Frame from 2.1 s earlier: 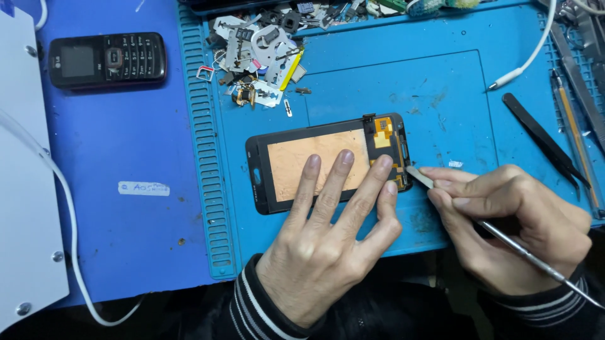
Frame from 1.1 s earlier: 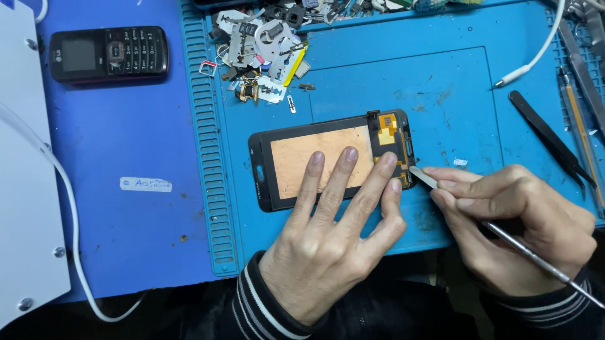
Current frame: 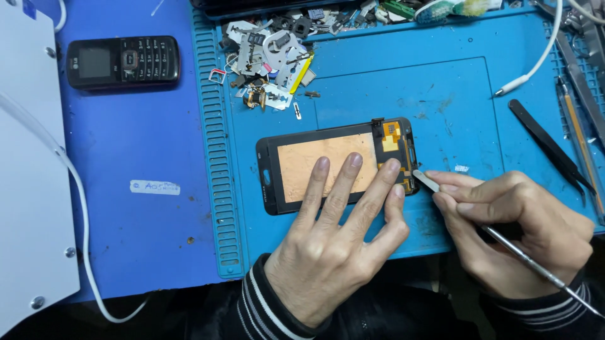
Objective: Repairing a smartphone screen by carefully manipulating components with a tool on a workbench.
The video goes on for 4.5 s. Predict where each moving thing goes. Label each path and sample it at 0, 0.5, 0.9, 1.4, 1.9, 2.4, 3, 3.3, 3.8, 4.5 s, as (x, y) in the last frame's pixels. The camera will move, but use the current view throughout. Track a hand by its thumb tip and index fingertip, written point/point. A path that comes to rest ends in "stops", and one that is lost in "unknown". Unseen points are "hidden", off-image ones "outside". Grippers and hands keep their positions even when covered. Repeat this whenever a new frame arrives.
metal scraper tool with flat blade: (509, 246) (509, 245) (504, 243) (515, 239) (419, 165) (428, 173) (486, 221) (484, 218) (486, 223) (488, 226)
smartphone screen with copper backing: (337, 165) (338, 165) (334, 166) (339, 154) (343, 164) (347, 163) stops
left hand: (382, 213)/(394, 200) (380, 213)/(394, 199) (379, 213)/(393, 198) (384, 206)/(397, 189) (393, 198)/(404, 187) (388, 202)/(400, 201) (389, 194)/(399, 195) stops
right hand: (437, 197)/(477, 222) (437, 197)/(477, 225) (434, 196)/(471, 218) (438, 185)/(474, 212) (433, 185)/(439, 202) (443, 188)/(462, 214) (447, 183)/(468, 211) (445, 179)/(464, 207) (445, 182)/(464, 217) (443, 190)/(461, 218)

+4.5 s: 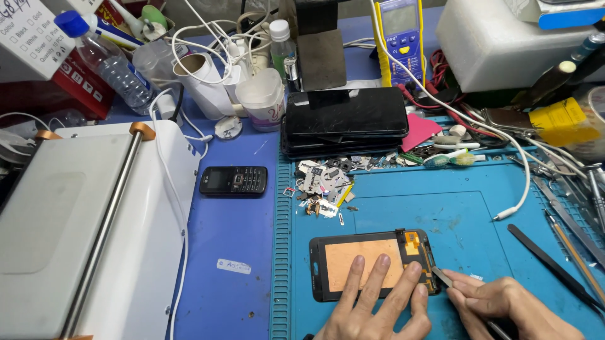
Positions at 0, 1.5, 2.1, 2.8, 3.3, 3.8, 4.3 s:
metal scraper tool with flat blade: (496, 328) (503, 339) outside outside outside outside outside
smartphone screen with copper backing: (373, 264) (372, 274) (367, 274) (368, 275) (370, 281) stops
left hand: (409, 298)/(416, 296) (410, 312)/(417, 305) (401, 306)/(409, 285) (403, 303)/(413, 288) (409, 308)/(419, 277) (405, 313)/(415, 277) (405, 314)/(413, 278)
right hand: (453, 295)/(472, 319) (458, 303)/(479, 332) (461, 316)/(489, 307) outside/(475, 337) (477, 331)/(496, 317) outside/(457, 323) outside/(460, 333)

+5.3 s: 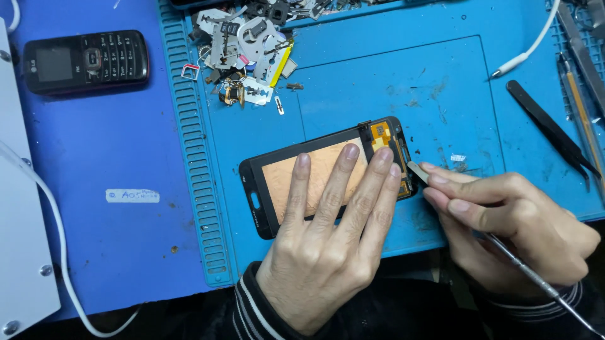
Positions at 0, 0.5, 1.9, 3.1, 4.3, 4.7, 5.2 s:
metal scraper tool with flat blade: (506, 250) (509, 248) (475, 221) (481, 215) (507, 262) (529, 243) (575, 259)
smartphone screen with copper backing: (328, 178) (330, 177) (336, 177) (339, 186) (337, 207) (341, 211) (342, 209)
left hand: (376, 211)/(395, 168) (377, 213)/(396, 168) (383, 198)/(401, 169) (389, 200)/(411, 184) (387, 241)/(407, 207) (392, 248)/(413, 209) (391, 251)/(416, 204)
right hand: (445, 218)/(436, 209) (446, 217)/(446, 206) (439, 211)/(424, 192) (440, 198)/(465, 196) (443, 222)/(469, 243) (451, 212)/(492, 205) (471, 213)/(526, 221)

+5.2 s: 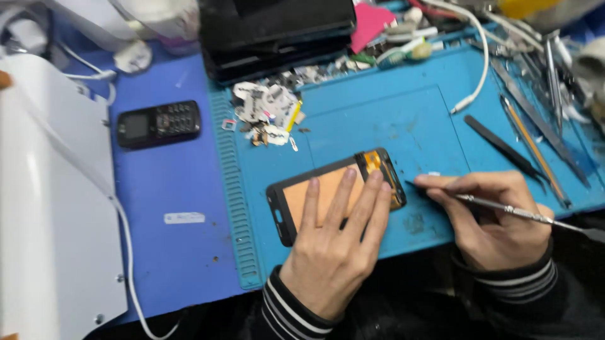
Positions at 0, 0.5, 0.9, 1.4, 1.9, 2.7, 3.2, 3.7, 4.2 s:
metal scraper tool with flat blade: (506, 209) (499, 216) (485, 216) (478, 224) (480, 224) (480, 226) (479, 223) stops
right hand: (433, 191)/(466, 187) (423, 192)/(444, 185) (421, 198)/(446, 193) (417, 198)/(438, 199) (419, 203)/(440, 205) (418, 201)/(439, 210) (417, 199)/(446, 212) (423, 203)/(450, 207) (416, 200)/(445, 210)

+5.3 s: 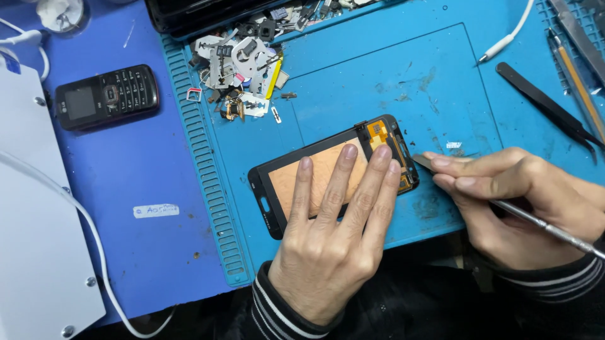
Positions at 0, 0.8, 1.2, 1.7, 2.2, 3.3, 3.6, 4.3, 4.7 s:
metal scraper tool with flat blade: (520, 213) (514, 220) (504, 217) (505, 218) (507, 221) (508, 217) (509, 217) (510, 207) (512, 214)
right hand: (437, 180)/(476, 195) (434, 190)/(473, 191) (428, 180)/(462, 192) (429, 188)/(463, 187) (435, 188)/(471, 186) (430, 186)/(466, 189) (434, 186)/(475, 195) (432, 177)/(474, 183) (432, 175)/(470, 186)

